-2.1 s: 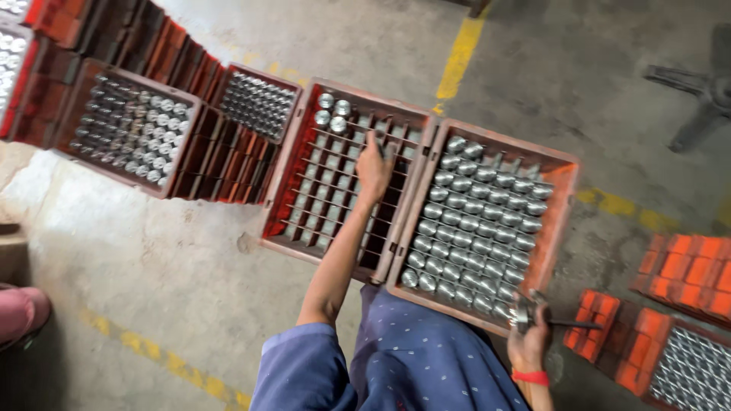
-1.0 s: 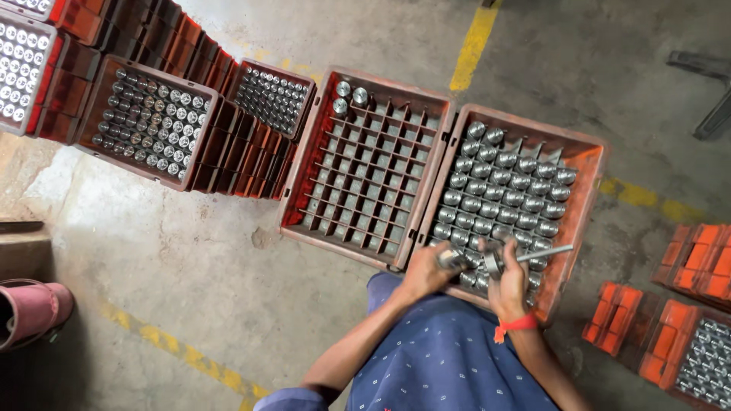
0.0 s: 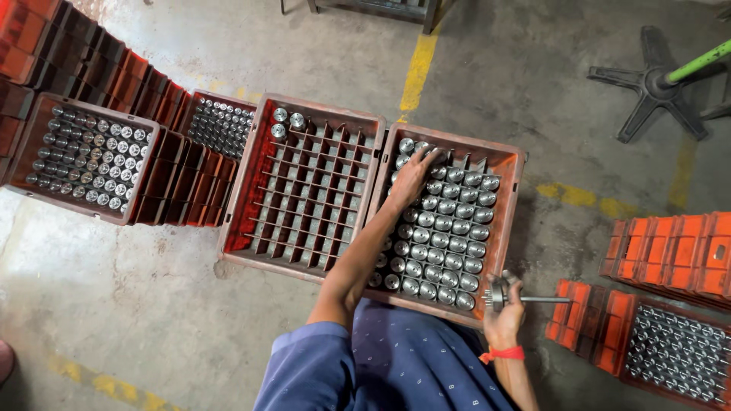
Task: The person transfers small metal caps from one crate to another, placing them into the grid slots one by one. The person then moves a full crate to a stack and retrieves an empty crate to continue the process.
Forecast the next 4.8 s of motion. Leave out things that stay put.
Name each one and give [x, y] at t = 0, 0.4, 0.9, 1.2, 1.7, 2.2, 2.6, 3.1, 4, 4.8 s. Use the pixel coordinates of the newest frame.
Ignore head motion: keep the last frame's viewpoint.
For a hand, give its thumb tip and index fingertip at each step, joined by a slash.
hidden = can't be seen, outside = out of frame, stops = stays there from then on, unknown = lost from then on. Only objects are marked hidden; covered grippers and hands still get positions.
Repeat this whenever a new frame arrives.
metal pin gauge with long handle: [512, 297] [497, 307] [488, 313] [455, 273] [463, 283] [549, 301] [518, 312] [495, 325] [455, 275] [522, 319]
small metal cap: [278, 131] [278, 131] [274, 141] [357, 223] [432, 296] [442, 176] [461, 161] stops
small metal cap: [297, 120] [297, 120] [297, 120] [297, 120] [297, 120] [297, 120] [297, 120] [304, 124] [422, 292] [475, 166]
left hand: [430, 170]/[442, 141] [326, 146]/[297, 131] [291, 148]/[275, 134] [372, 230]/[369, 224] [438, 312]/[435, 295] [445, 187]/[426, 170] [432, 167]/[434, 153] [319, 129]/[300, 113] [430, 309]/[428, 291] [467, 181]/[479, 153]
right hand: [523, 278]/[507, 270] [505, 285]/[492, 277] [494, 294]/[484, 287] [458, 258]/[446, 255] [456, 266]/[441, 267] [562, 282]/[546, 275] [528, 291]/[511, 285] [503, 307]/[494, 302] [454, 257]/[441, 257] [535, 300]/[518, 293]

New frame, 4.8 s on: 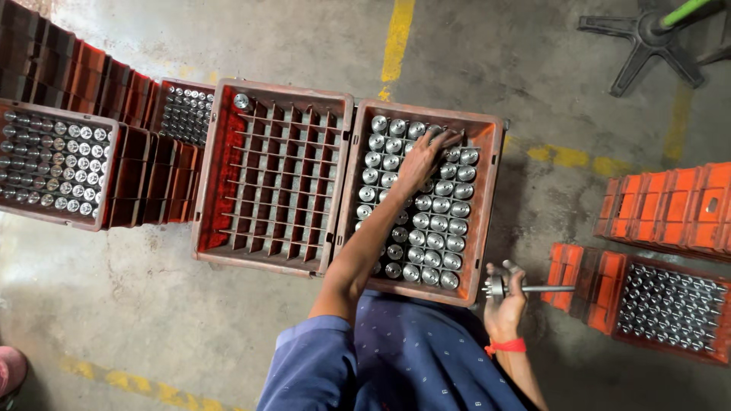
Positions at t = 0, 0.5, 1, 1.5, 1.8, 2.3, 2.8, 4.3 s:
metal pin gauge with long handle: [512, 289] [503, 298] [475, 306] [441, 248] [445, 262] [522, 270] [496, 306] [414, 281]
small metal cap: [241, 102] [241, 102] [245, 108] [377, 250] [414, 279] [444, 180] [476, 136] [476, 136]
left hand: [448, 153]/[458, 123] [275, 122]/[243, 104] [264, 115]/[245, 99] [391, 259]/[387, 246] [424, 295]/[418, 280] [451, 191]/[438, 160] [447, 170]/[445, 152] [378, 268]/[387, 256]
right hand: [524, 269]/[507, 263] [511, 277]/[496, 271] [484, 287]/[468, 284] [443, 228]/[427, 229] [440, 243]/[423, 243] [536, 256]/[524, 246] [511, 293]/[495, 283] [401, 256]/[395, 259]

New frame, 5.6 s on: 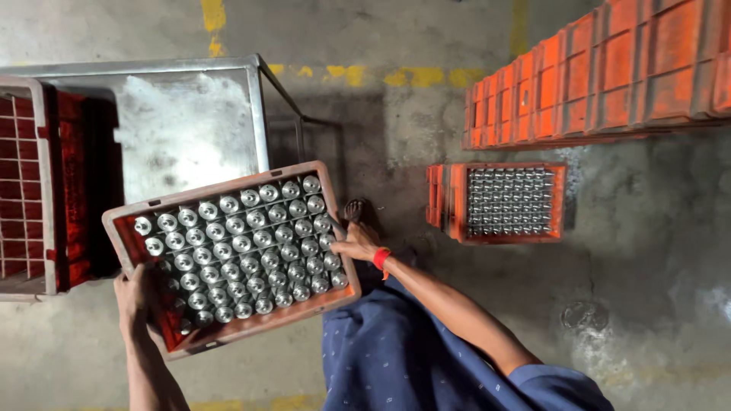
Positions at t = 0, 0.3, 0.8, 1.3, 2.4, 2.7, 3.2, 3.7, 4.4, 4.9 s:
metal pin gauge with long handle: hidden hidden hidden hidden [416, 248] [369, 238] [241, 262] [132, 185] [296, 165] [336, 166]
red crate with grid dividers: [25, 188] [25, 188] [25, 188] [25, 188] [25, 188] [25, 188] [25, 188] outside [206, 149] [260, 142]
red crate with grid dividers: [234, 257] [279, 270] [429, 249] [505, 218] [500, 203] stops
small dark metal gauge: hidden hidden hidden hidden [317, 338] [308, 360] [242, 315] [201, 367] hidden hidden
left hand: [146, 254]/[153, 259] [193, 289]/[202, 306] [361, 249]/[350, 243] [447, 216]/[428, 208] [317, 320]/[319, 320] [299, 346]/[303, 348] [239, 304]/[238, 303] [192, 351]/[199, 353] [160, 221]/[127, 193] [192, 210]/[164, 184]
right hand: [331, 250]/[344, 243] [370, 258]/[381, 257] [473, 251]/[482, 253] [537, 227]/[554, 222] [402, 261]/[414, 260] [350, 251]/[372, 253] [210, 267]/[233, 277] [73, 184]/[117, 164] [272, 176]/[297, 173] [311, 173]/[343, 182]

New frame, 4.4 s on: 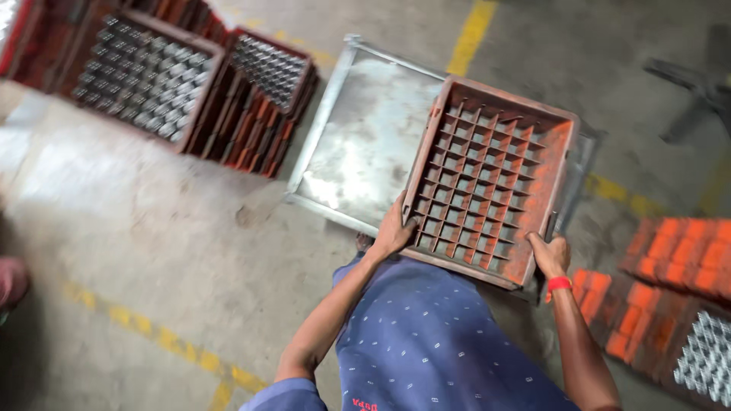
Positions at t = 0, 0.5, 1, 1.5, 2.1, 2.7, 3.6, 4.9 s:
metal pin gauge with long handle: [551, 228] [579, 244] [585, 242] [531, 228] [463, 209] [276, 153] [242, 148] [400, 258]
red crate with grid dividers: [489, 183] [523, 195] [526, 190] [517, 185] stops
red crate with grid dividers: [139, 80] [139, 80] [139, 80] [139, 80] [139, 80] [139, 80] [143, 86] [303, 175]
small dark metal gauge: hidden hidden hidden [401, 214] [309, 323] [221, 253] [146, 160] hidden
left hand: [417, 219]/[403, 185] [444, 223]/[433, 191] [448, 220]/[440, 187] [414, 218]/[404, 198] [312, 308]/[308, 313] [222, 237]/[223, 240] [149, 152]/[145, 150] [267, 142]/[261, 143]
right hand: [525, 227]/[538, 234] [553, 240]/[573, 260] [558, 240]/[572, 262] [636, 240]/[616, 239] [456, 190]/[444, 198] [254, 125]/[255, 143] [221, 145]/[230, 153] [372, 260]/[379, 263]

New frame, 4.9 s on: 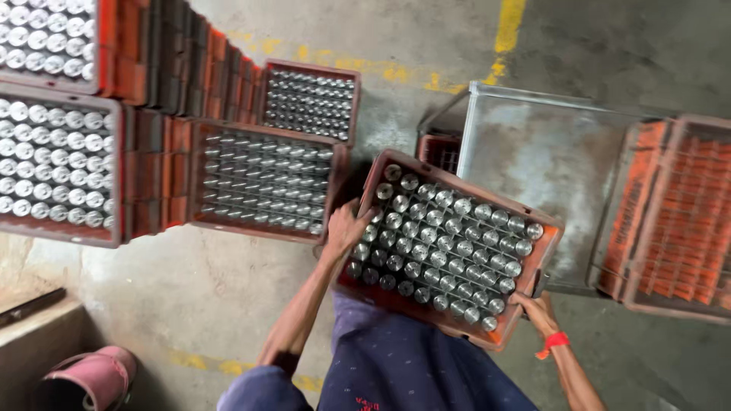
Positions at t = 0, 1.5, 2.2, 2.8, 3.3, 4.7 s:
metal pin gauge with long handle: [537, 288] [531, 313] outside [718, 208] [719, 207] [652, 275]
red crate with grid dividers: [685, 217] [685, 217] [661, 200] [647, 198] [649, 199] [703, 219]
red crate with grid dividers: [445, 248] [546, 198] [528, 188] [527, 187] [529, 188] [556, 199]
left hand: [375, 209]/[360, 205] [604, 120]/[603, 68] [434, 220]/[408, 217] [436, 216]/[411, 209] [434, 217]/[409, 210] [517, 250]/[532, 243]
right hand: [508, 296]/[511, 294] [540, 295]/[523, 297] [719, 211]/outside [691, 218]/[713, 181] [692, 217]/[714, 184] [648, 255]/[629, 263]

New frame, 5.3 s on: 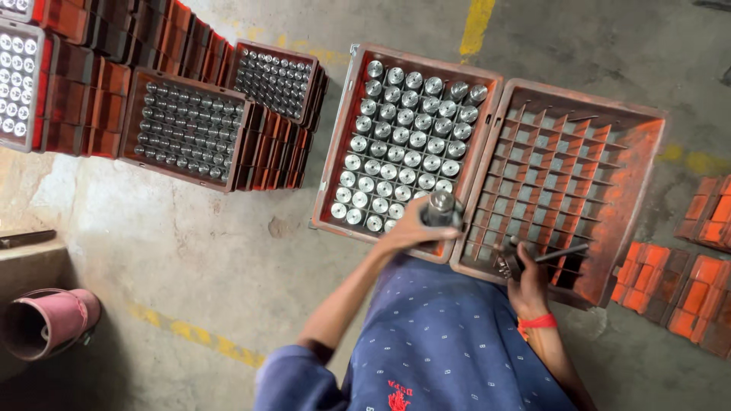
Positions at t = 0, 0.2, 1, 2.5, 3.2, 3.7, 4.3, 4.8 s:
metal pin gauge with long handle: [530, 259] [534, 244] [563, 239] [548, 247] [560, 250] [564, 264] [541, 263] [549, 254]
small metal cap: [441, 205] [463, 227] [487, 256] [463, 250] stops
small metal cap: [436, 222] [436, 222] [436, 222] [510, 265] [498, 259] [489, 257] stops
small metal cap: [444, 186] [444, 186] [444, 186] [444, 186] [444, 186] [444, 186] [443, 209] [526, 269]
left hand: [454, 229]/[454, 210] [475, 236]/[470, 223] [495, 271]/[480, 247] [505, 270]/[498, 255] [486, 264]/[477, 248] [424, 223]/[425, 204] [469, 216]/[458, 213] [527, 284]/[520, 260]
right hand: [522, 245]/[513, 240] [525, 227]/[521, 217] [550, 224]/[549, 217] [533, 232]/[534, 223] [552, 234]/[551, 228] [576, 244]/[560, 247] [531, 246]/[522, 243] [529, 240]/[529, 232]

